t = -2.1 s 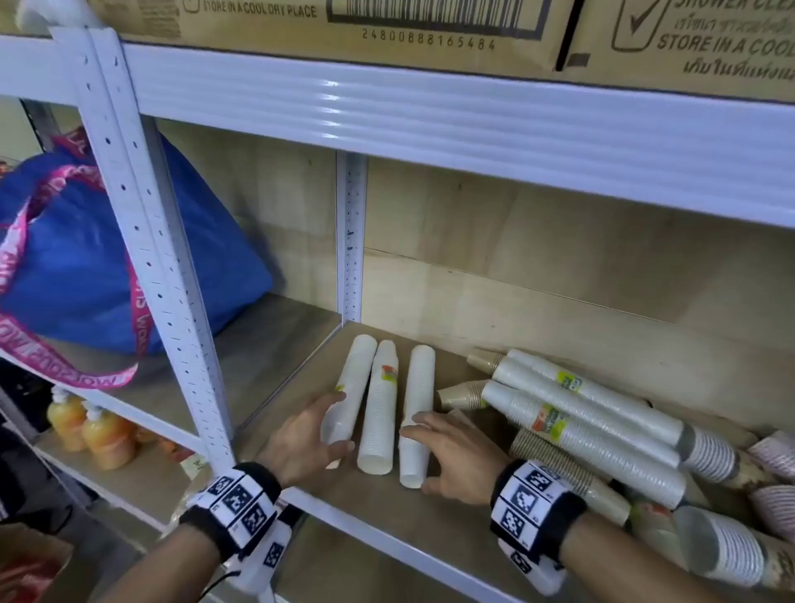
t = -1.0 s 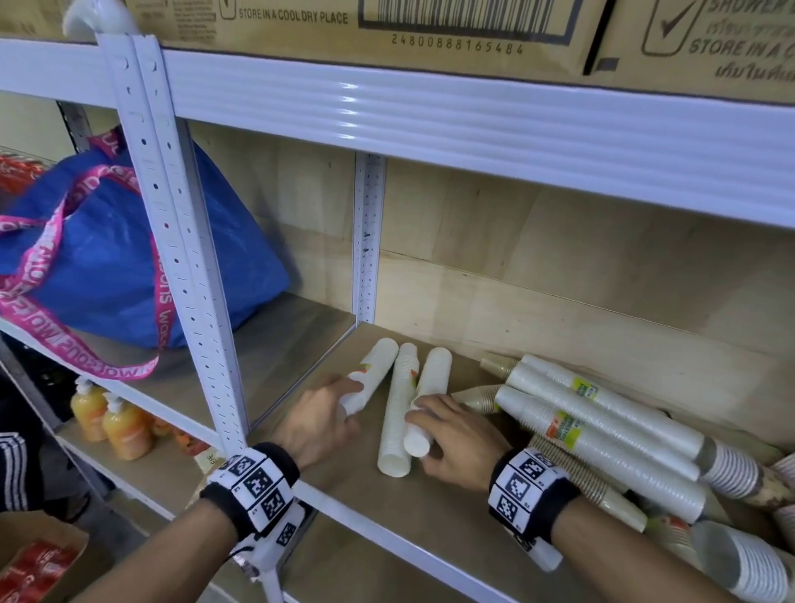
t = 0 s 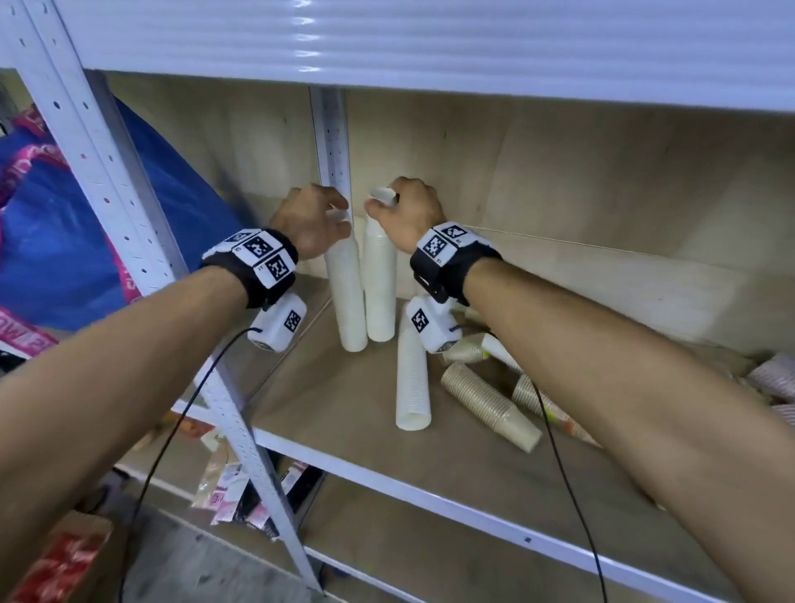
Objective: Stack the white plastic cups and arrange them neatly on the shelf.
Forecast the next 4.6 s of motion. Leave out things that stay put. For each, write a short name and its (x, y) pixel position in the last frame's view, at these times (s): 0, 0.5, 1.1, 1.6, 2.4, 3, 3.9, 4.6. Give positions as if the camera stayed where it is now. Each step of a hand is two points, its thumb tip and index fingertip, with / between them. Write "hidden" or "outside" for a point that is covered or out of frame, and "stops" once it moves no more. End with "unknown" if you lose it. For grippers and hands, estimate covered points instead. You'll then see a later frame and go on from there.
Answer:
stack of white plastic cups: (347, 281) (336, 278) (335, 276) (333, 272) (338, 269) (339, 270) (337, 282) (337, 282)
stack of white plastic cups: (380, 269) (371, 284) (371, 281) (373, 277) stops
stack of white plastic cups: (577, 381) (577, 381) (577, 381) (577, 381) (577, 381) (577, 381) (577, 381) (553, 370)
left hand: (348, 222)/(347, 205) (345, 221)/(342, 210) (345, 219)/(345, 205) (348, 219)/(343, 206) (348, 219)/(349, 207) (348, 220)/(348, 213) (393, 180)/(381, 161) (444, 363)/(415, 330)
right hand: (370, 202)/(386, 209) (359, 219)/(371, 204) (363, 216)/(367, 201) (362, 212)/(375, 205) (372, 215)/(381, 203) (370, 217)/(379, 200) (425, 236)/(435, 217) (523, 364)/(529, 330)

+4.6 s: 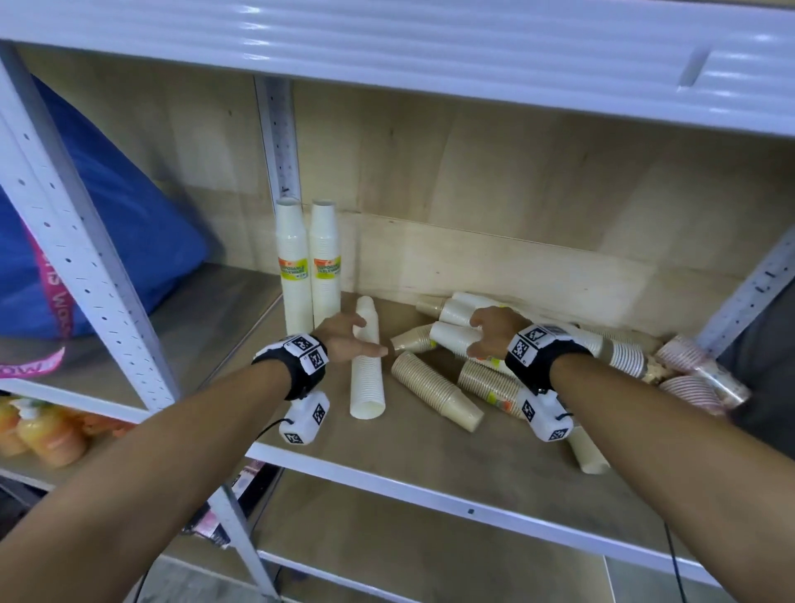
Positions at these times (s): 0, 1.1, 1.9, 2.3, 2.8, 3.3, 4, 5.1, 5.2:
stack of white plastic cups: (366, 359) (369, 335) (325, 278) (325, 311) stops
stack of white plastic cups: (491, 352) (478, 324) (361, 285) (355, 310) (359, 310) stops
left hand: (393, 351)/(366, 322) (379, 355)/(365, 321) (335, 333)/(318, 281) (335, 354)/(322, 311) (337, 303)/(323, 263) (338, 250)/(332, 238) (338, 255)/(335, 229) (340, 247)/(338, 224) (340, 247)/(339, 225)
right hand: (467, 350)/(473, 319) (461, 339)/(464, 305) (349, 279)/(372, 251) (342, 307)/(365, 276) (353, 290)/(372, 254) (355, 254)/(357, 239) (358, 255)/(367, 225) (358, 254)/(368, 234) (358, 254)/(368, 234)

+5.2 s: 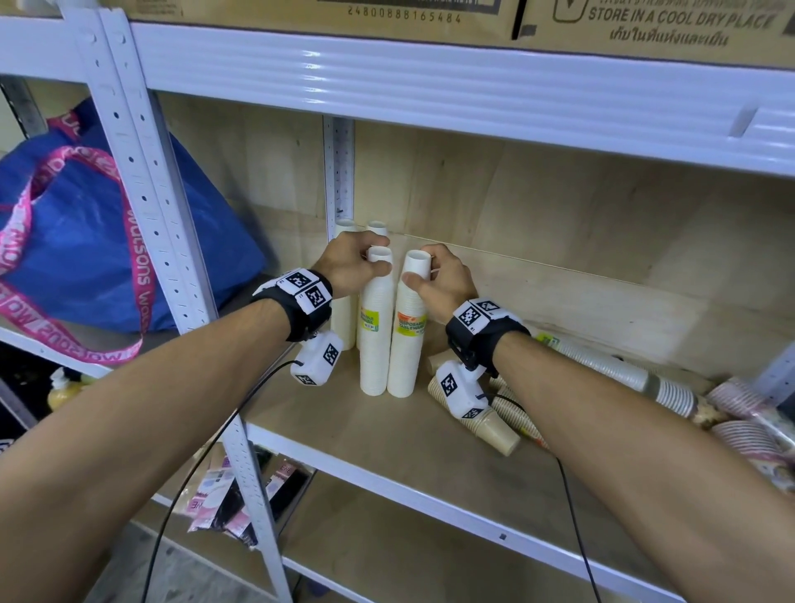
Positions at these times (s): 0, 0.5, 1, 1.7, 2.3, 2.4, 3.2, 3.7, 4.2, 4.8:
stack of white plastic cups: (376, 322) (377, 322) (375, 320) (334, 303) (336, 303) (336, 290) stops
stack of white plastic cups: (409, 324) (409, 324) (406, 319) (365, 302) (366, 303) (368, 289) stops
stack of white plastic cups: (569, 373) (569, 373) (569, 373) (569, 373) (569, 373) (569, 373) (569, 373) (569, 373) (576, 371) (571, 337)
stack of white plastic cups: (590, 358) (590, 358) (590, 358) (590, 358) (590, 358) (590, 358) (590, 358) (590, 358) (579, 340) (582, 311)
left hand: (391, 265)/(391, 246) (400, 266)/(391, 245) (389, 263)/(388, 258) (345, 248)/(346, 240) (356, 228)/(352, 213) (366, 216)/(361, 201) (539, 292)/(539, 271) (518, 364)/(529, 337) (508, 355)/(526, 345) (487, 345)/(508, 321)
right hand: (407, 272)/(417, 255) (408, 273)/(420, 254) (400, 268)/(411, 250) (360, 256)/(373, 241) (366, 251)/(378, 227) (378, 241)/(395, 219) (577, 311)/(591, 288) (611, 373)/(613, 345) (606, 380)/(601, 355) (627, 368)/(623, 346)

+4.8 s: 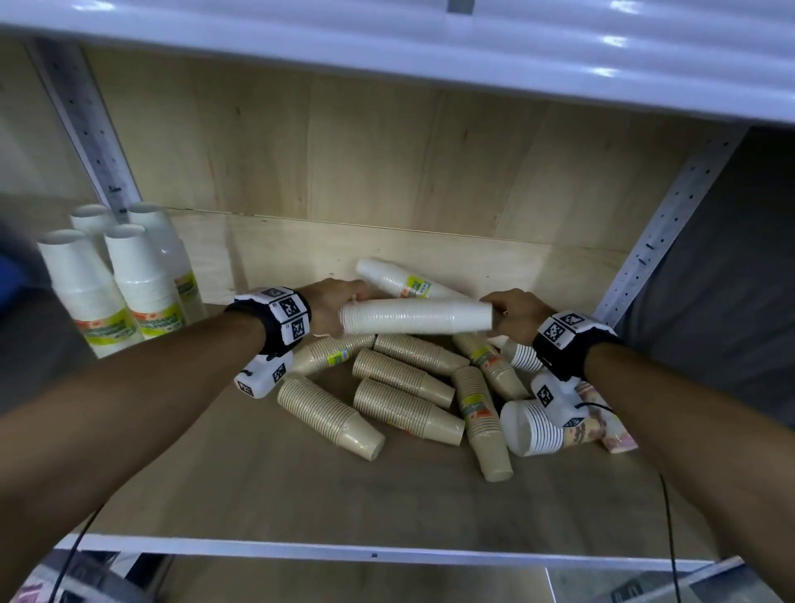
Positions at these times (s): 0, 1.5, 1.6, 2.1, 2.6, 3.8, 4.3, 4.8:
stack of white plastic cups: (416, 317) (96, 348) (94, 357) (108, 369) (61, 395) (29, 415) stops
stack of white plastic cups: (422, 286) (183, 333) (175, 341) (176, 353) (141, 372) (103, 399) (93, 403) (85, 405)
left hand: (339, 335)/(361, 302) (152, 428)/(136, 368) (149, 433)/(135, 374) (157, 435)/(145, 390) (96, 371)/(70, 325) (69, 288)/(72, 260) (77, 294)/(87, 262) (76, 293)/(85, 264)
right hand: (484, 331)/(480, 307) (186, 426)/(202, 377) (184, 428)/(197, 381) (185, 434)/(199, 386) (143, 382)/(162, 346) (104, 276)/(99, 261) (111, 271)/(107, 267) (106, 272)/(105, 260)

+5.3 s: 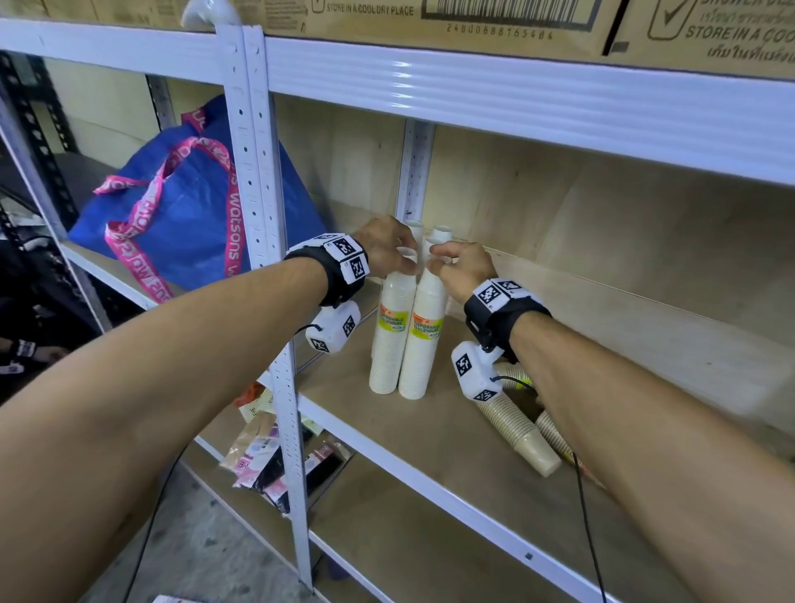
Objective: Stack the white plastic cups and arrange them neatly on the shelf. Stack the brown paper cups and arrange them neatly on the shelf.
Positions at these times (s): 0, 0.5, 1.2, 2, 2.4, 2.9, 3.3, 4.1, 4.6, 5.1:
stack of white plastic cups: (393, 322) (395, 321) (380, 313) (388, 293) stops
stack of white plastic cups: (425, 327) (426, 327) (412, 320) (417, 291) stops
stack of brown paper cups: (525, 366) (525, 366) (525, 366) (525, 366) (525, 366) (525, 366) (525, 357) (529, 342) (509, 325) (516, 334)
stack of brown paper cups: (518, 433) (518, 433) (518, 433) (518, 433) (518, 433) (510, 418) (514, 420) (520, 410) (521, 375) (514, 357)
left hand: (416, 267)/(413, 253) (414, 267)/(418, 250) (398, 264)/(401, 246) (520, 247)/(522, 233) (530, 348)/(534, 333) (507, 385)/(507, 359) (502, 381)/(505, 362) (509, 349)/(517, 333) (500, 314)/(507, 297) (497, 328)/(498, 309)
right hand: (429, 259)/(428, 250) (434, 259)/(430, 253) (418, 255)/(417, 251) (517, 285)/(527, 271) (525, 389)/(536, 366) (513, 444)/(534, 419) (522, 452)/(539, 423) (535, 428)/(546, 407) (530, 371)/(541, 355) (516, 343)/(527, 323)

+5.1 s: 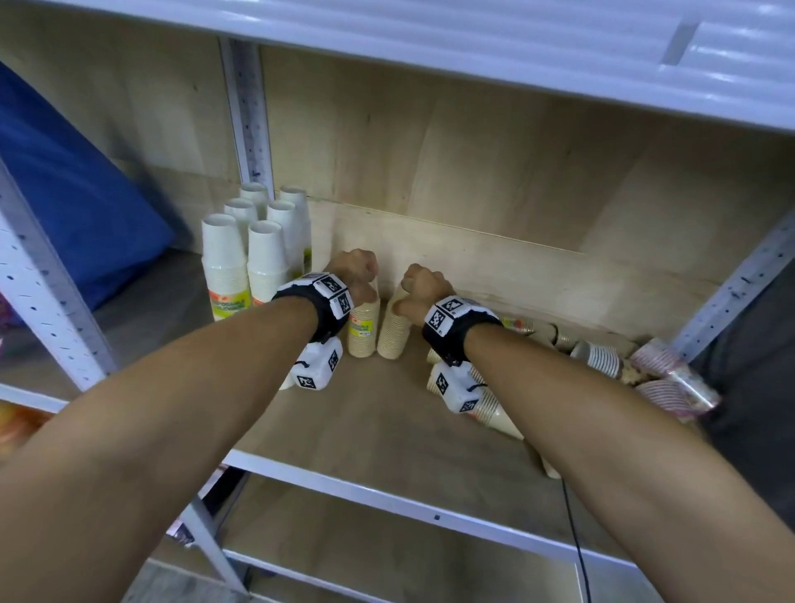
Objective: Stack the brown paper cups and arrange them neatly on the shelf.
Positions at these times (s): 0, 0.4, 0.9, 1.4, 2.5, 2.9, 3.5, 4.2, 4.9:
stack of brown paper cups: (363, 323) (363, 323) (361, 321) (363, 321) (361, 308) (358, 306) (354, 296) (348, 284) (348, 284)
stack of brown paper cups: (396, 323) (394, 321) (391, 322) (391, 321) (391, 298) (386, 295) (381, 285) stops
left hand: (374, 296)/(373, 275) (377, 289)/(375, 273) (373, 284)/(371, 271) (374, 289)/(370, 275) (354, 273)/(358, 269) (346, 273)/(352, 269) (366, 249)/(365, 233) (469, 335)/(477, 319) (454, 375)/(471, 351)
right hand: (397, 308)/(406, 284) (399, 295)/(400, 273) (386, 289)/(396, 269) (387, 291)/(388, 268) (387, 274)/(391, 258) (377, 273)/(378, 262) (404, 267)/(407, 249) (482, 359)/(493, 349) (469, 421)/(486, 395)

